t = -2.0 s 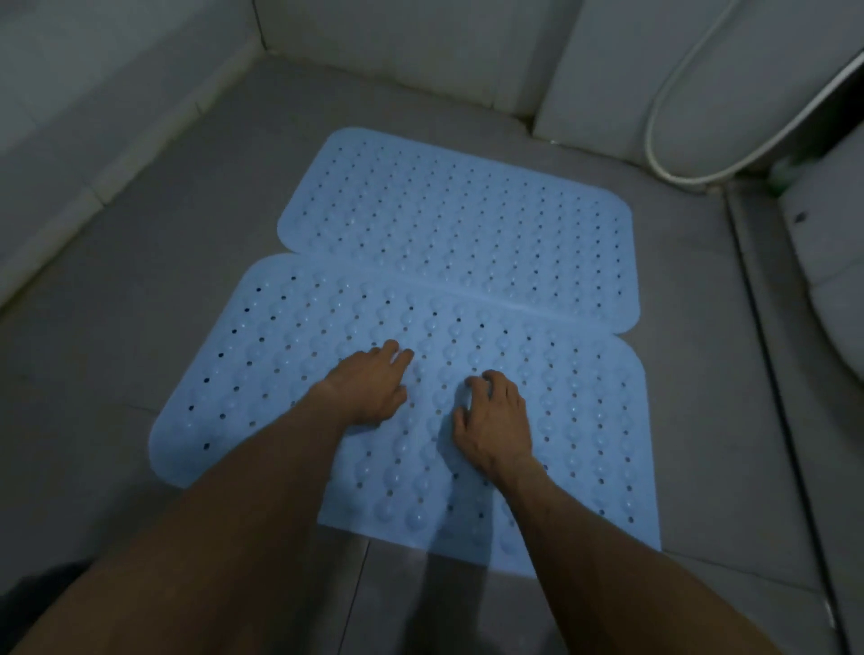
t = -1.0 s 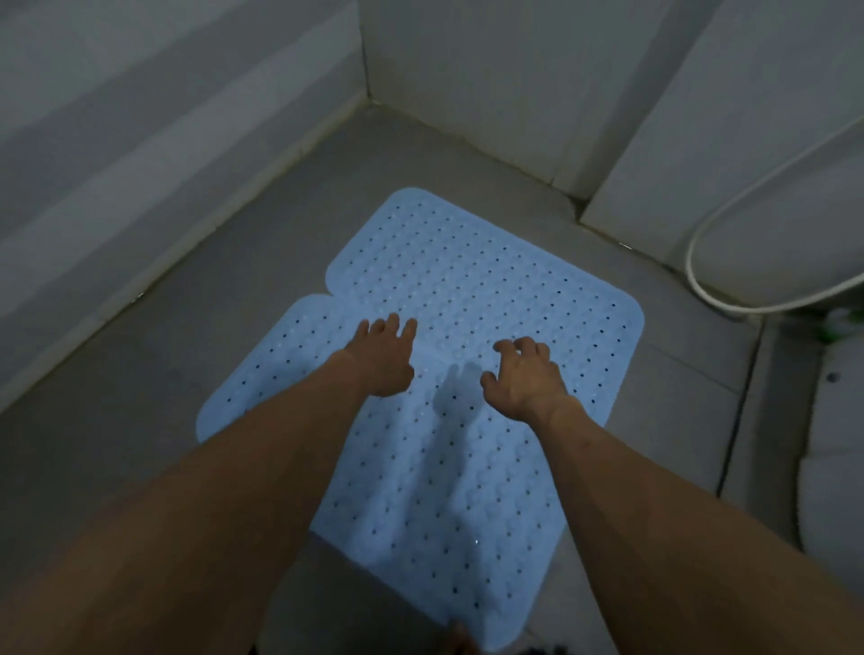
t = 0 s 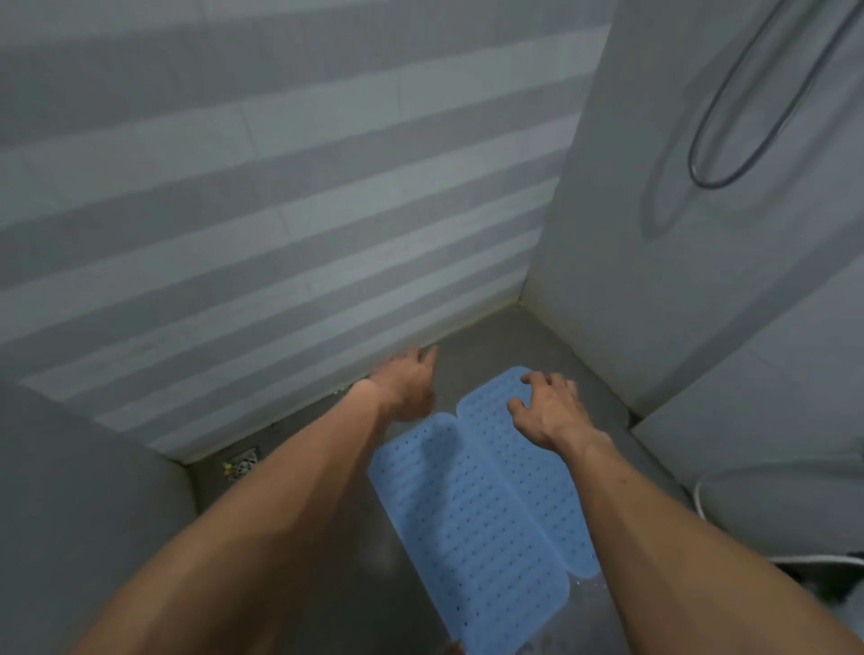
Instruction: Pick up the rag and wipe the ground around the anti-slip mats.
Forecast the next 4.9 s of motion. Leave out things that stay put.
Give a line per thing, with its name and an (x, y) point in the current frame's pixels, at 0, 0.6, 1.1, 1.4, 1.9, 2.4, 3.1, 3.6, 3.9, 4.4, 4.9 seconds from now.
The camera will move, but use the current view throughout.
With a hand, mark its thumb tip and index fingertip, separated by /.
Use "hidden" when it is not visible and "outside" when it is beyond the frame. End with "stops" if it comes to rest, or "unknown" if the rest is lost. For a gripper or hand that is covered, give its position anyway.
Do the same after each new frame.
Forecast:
grey-brown frayed rag: hidden outside outside outside outside outside (128, 142) (353, 271) (386, 322) (358, 428) (381, 433)
left hand: (429, 389)/(430, 345) (153, 276)/(132, 198) outside outside outside outside (40, 101)/(35, 116) (300, 258)/(300, 254) (340, 304)/(343, 303) (339, 405)/(340, 406) (373, 399)/(381, 394)
right hand: (514, 399)/(528, 377) (298, 270)/(319, 231) outside outside outside outside (129, 97)/(140, 90) (367, 267)/(382, 267) (393, 316)/(397, 322) (371, 428)/(373, 433) (397, 425)/(403, 422)

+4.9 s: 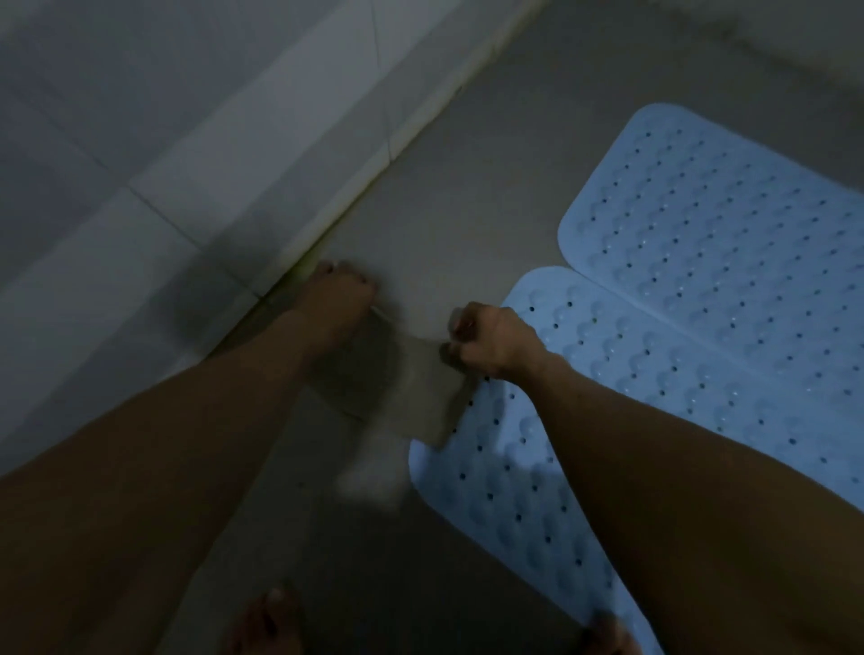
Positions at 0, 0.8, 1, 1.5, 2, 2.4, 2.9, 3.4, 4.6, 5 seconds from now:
grey-brown frayed rag: (402, 378) (384, 366) (385, 343) (406, 300) (444, 254) (477, 210) (523, 155) (551, 98) (588, 58) (657, 59)
left hand: (349, 304)/(363, 285) (369, 354)/(374, 310) (373, 341)/(382, 294) (392, 296)/(403, 255) (425, 251)/(432, 213) (446, 214)/(451, 179) (495, 161)/(490, 132) (534, 103)/(535, 77) (568, 55)/(562, 31) (639, 60)/(633, 36)
right hand: (449, 349)/(457, 333) (395, 384)/(423, 336) (398, 367)/(429, 325) (416, 320)/(451, 284) (452, 271)/(482, 236) (482, 222)/(507, 186) (522, 166)/(544, 135) (560, 111)/(582, 88) (590, 66)/(604, 40) (672, 63)/(678, 40)

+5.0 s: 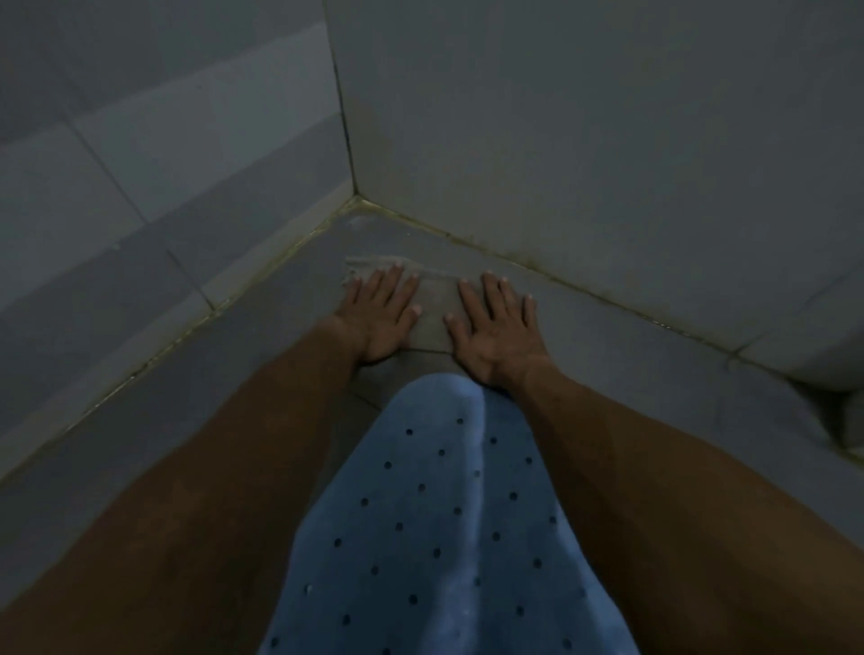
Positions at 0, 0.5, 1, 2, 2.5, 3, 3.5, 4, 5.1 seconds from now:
grey-brown frayed rag: (432, 308) (594, 367) (737, 458) outside outside outside outside outside outside
left hand: (416, 305)/(413, 272) (578, 361)/(568, 321) (716, 452)/(691, 393) outside outside outside outside outside outside
right hand: (452, 313)/(467, 278) (625, 382)/(634, 340) (790, 488)/(792, 429) outside outside outside outside outside unknown

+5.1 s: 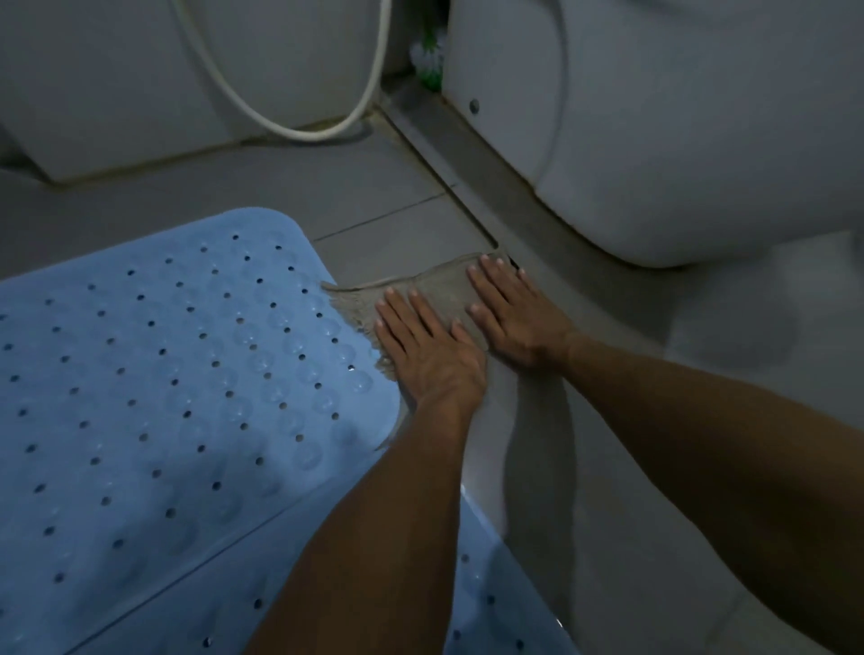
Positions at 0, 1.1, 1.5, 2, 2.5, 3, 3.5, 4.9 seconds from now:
grey-brown frayed rag: (440, 304) (482, 375) (570, 467) (629, 547) (702, 647) outside outside outside
left hand: (453, 320)/(407, 292) (505, 405)/(459, 364) (594, 508)/(539, 460) (662, 599)/(599, 542) outside/(666, 617) outside outside outside
right hand: (475, 305)/(475, 265) (521, 373)/(526, 328) (614, 478)/(606, 412) (668, 546)/(655, 470) outside/(748, 582) outside outside outside

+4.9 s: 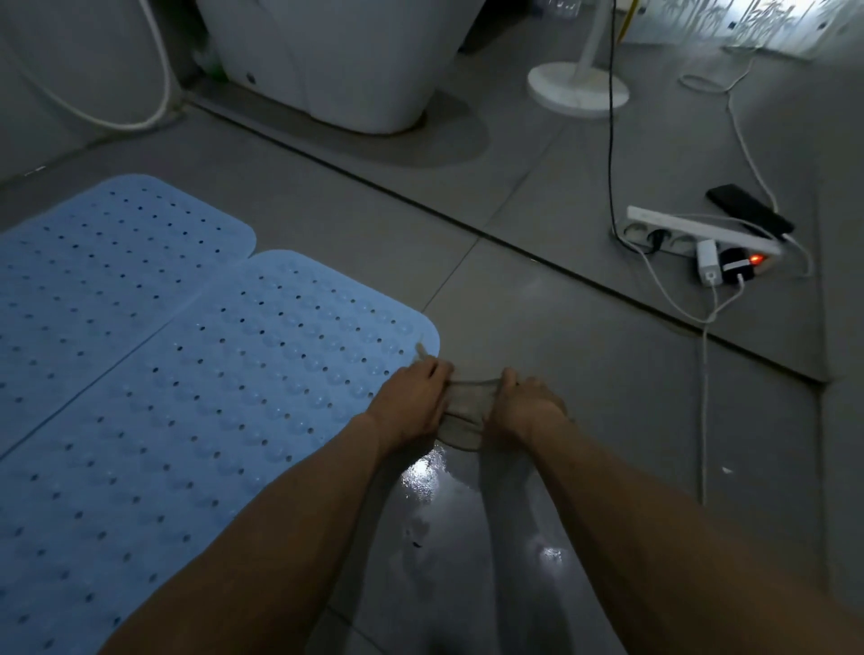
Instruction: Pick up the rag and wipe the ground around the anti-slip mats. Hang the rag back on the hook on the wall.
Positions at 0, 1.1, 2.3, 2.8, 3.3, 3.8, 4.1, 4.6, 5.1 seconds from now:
grey-brown frayed rag: (466, 405) outside hidden hidden hidden hidden hidden hidden hidden
left hand: (448, 395)/(447, 369) outside unknown
right hand: (494, 418)/(514, 381) outside unknown

